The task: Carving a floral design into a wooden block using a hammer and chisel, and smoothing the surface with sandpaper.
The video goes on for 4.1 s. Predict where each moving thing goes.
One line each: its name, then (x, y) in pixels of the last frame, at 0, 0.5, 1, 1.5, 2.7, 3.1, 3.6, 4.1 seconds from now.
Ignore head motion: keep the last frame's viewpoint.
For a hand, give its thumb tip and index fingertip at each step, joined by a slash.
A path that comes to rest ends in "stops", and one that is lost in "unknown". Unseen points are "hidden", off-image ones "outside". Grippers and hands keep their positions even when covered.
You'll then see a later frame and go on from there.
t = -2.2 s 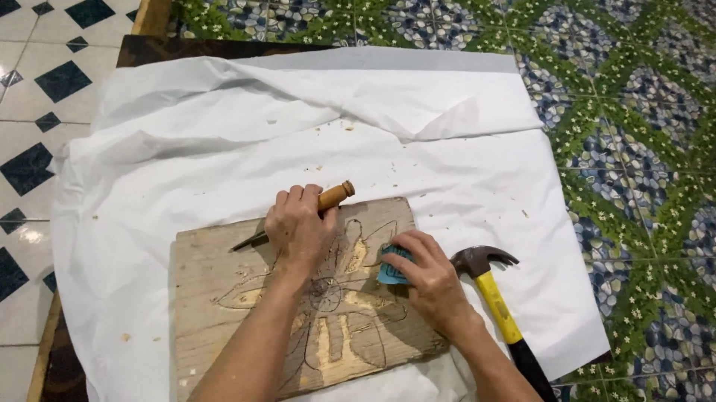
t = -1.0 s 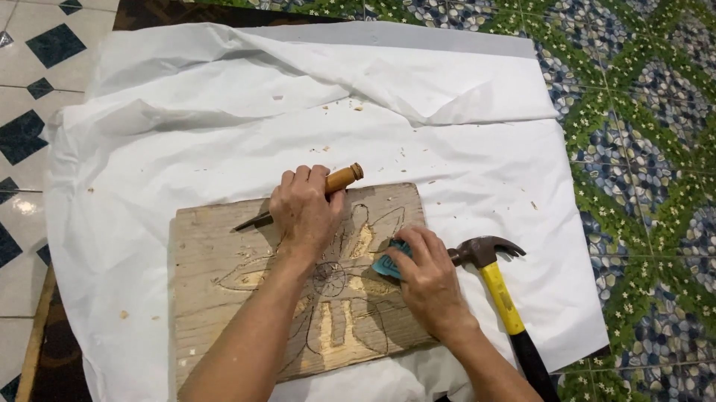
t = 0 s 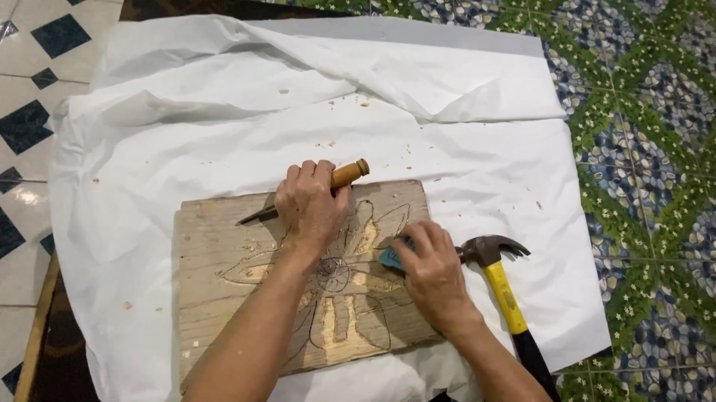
chisel with wooden handle: (304, 194) (303, 195) (288, 188) (266, 182) (248, 181) stops
blue-backed sandpaper piece: (394, 256) (402, 249) (407, 248) (405, 262) (410, 252) (424, 242) (412, 248) (402, 256)
left hand: (340, 185)/(331, 172) (339, 187)/(330, 173) (331, 175)/(325, 166) (304, 165)/(295, 158) (310, 160)/(303, 156) stops
right hand: (399, 249)/(394, 244) (393, 249)/(398, 243) (407, 246)/(401, 238) (396, 261)/(394, 253) (399, 255)/(401, 243) (423, 243)/(419, 232) (410, 246)/(405, 237) (406, 250)/(398, 241)

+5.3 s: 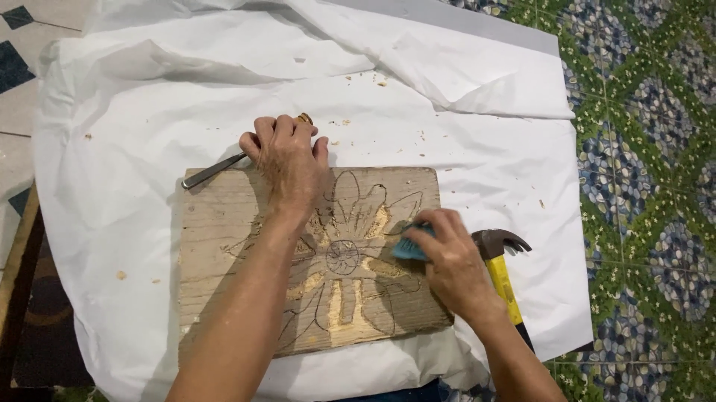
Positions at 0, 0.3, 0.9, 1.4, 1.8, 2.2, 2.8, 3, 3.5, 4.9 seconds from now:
blue-backed sandpaper piece: (411, 246) (406, 248) (432, 234) (412, 244) (403, 250) (406, 247) (417, 238) (407, 257) (416, 245) (389, 249)
right hand: (417, 241)/(404, 237) (410, 244)/(407, 233) (444, 231)/(422, 217) (412, 241)/(407, 229) (403, 245)/(393, 236) (404, 246)/(401, 237) (424, 234)/(415, 225) (397, 264)/(396, 244) (404, 251)/(403, 233) (382, 254)/(383, 236)

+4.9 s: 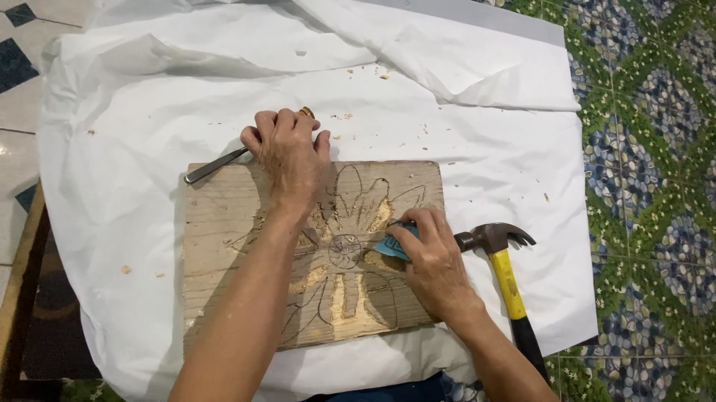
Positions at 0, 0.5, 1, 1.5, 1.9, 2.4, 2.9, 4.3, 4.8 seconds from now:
blue-backed sandpaper piece: (395, 243) (410, 241) (416, 247) (409, 245) (462, 257) (468, 260) (467, 260) (409, 244) (443, 263)
left hand: (324, 131)/(317, 126) (325, 131)/(318, 126) (324, 132)/(317, 128) (323, 134)/(315, 126) (378, 159)/(380, 155) (406, 221)/(418, 221) (419, 219)/(416, 201) (378, 193)/(386, 190) (377, 194)/(384, 192)
right hand: (387, 249)/(388, 230) (399, 242)/(401, 229) (401, 255)/(397, 243) (404, 248)/(398, 237) (457, 256)/(451, 241) (464, 256)/(456, 245) (465, 256)/(456, 244) (408, 240)/(402, 230) (438, 268)/(432, 253)

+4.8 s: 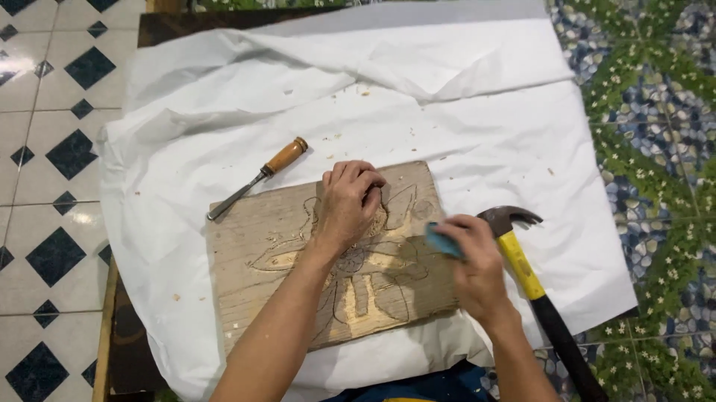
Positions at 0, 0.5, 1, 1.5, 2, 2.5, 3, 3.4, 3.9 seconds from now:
blue-backed sandpaper piece: (443, 240) (482, 268) (472, 258) (478, 270) (457, 299) (436, 176) (438, 195) stops
wooden block with carved flower: (331, 260) (331, 260) (334, 259) (334, 260) (312, 265) stops
left hand: (376, 187)/(383, 184) (350, 189)/(355, 181) (254, 271)/(220, 254) (242, 254)/(215, 252) (227, 247)/(198, 241) (230, 248)/(199, 241) (224, 251)/(193, 245) (220, 254)/(190, 249) (256, 190)/(251, 162)
right hand: (442, 245)/(432, 232) (478, 270)/(472, 255) (465, 257)/(466, 244) (465, 262)/(451, 268) (445, 298)/(432, 291) (428, 186)/(441, 167) (491, 258)/(509, 238) (493, 266)/(510, 248) (497, 260)/(513, 246)

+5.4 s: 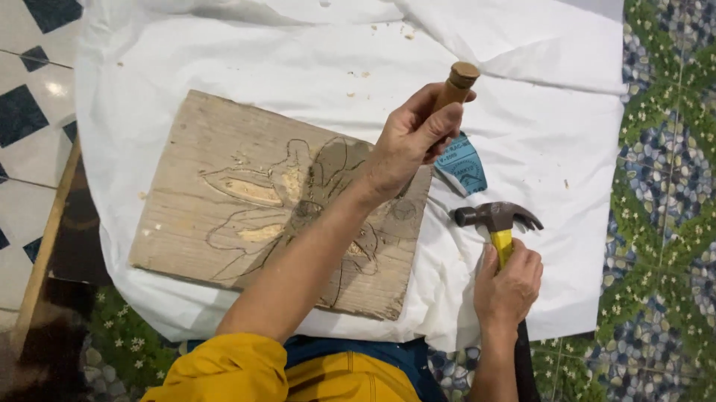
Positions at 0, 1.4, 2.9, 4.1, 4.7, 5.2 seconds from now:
chisel with wooden handle: (443, 112) (471, 119) (457, 129) (472, 155) (471, 156) (474, 170)
claw hammer with yellow and black handle: (511, 285) (513, 280) (499, 305) (534, 308) (500, 321) (643, 265)
left hand: (455, 112)/(474, 96) (518, 118)/(521, 105) (493, 130)/(501, 115) (509, 159)/(510, 150) (507, 159)/(506, 150) (513, 178)/(504, 179)
right hand: (490, 249)/(511, 240) (494, 246)/(515, 239) (512, 275)/(502, 271) (556, 270)/(546, 265) (482, 312)/(482, 292) (641, 203)/(621, 202)

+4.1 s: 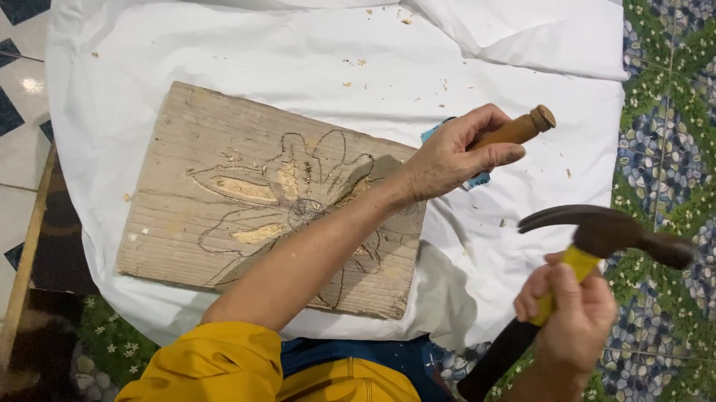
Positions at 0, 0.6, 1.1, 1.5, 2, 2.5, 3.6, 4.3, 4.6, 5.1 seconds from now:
chisel with wooden handle: (479, 148) (475, 149) (479, 162) (474, 163) (473, 161) (464, 160) (474, 166) (463, 177) (462, 169) (467, 201)
claw hammer with yellow and black handle: (541, 307) (502, 315) (648, 249) (627, 245) (599, 244) (575, 242) (555, 298) (550, 325) stops
left hand: (518, 152)/(516, 143) (514, 152)/(512, 143) (522, 173)/(511, 173) (513, 176)/(507, 170) (519, 176)/(508, 170) (509, 168)/(493, 169) (529, 170)/(519, 157) (514, 190)/(511, 178) (505, 178)/(510, 162) (516, 223)/(520, 210)
right hand: (560, 265)/(551, 261) (484, 308)/(482, 287) (655, 198)/(634, 197) (615, 201)/(604, 200) (591, 198)/(586, 200) (570, 192)/(566, 194) (562, 257)/(556, 256) (559, 289)/(552, 281) stops

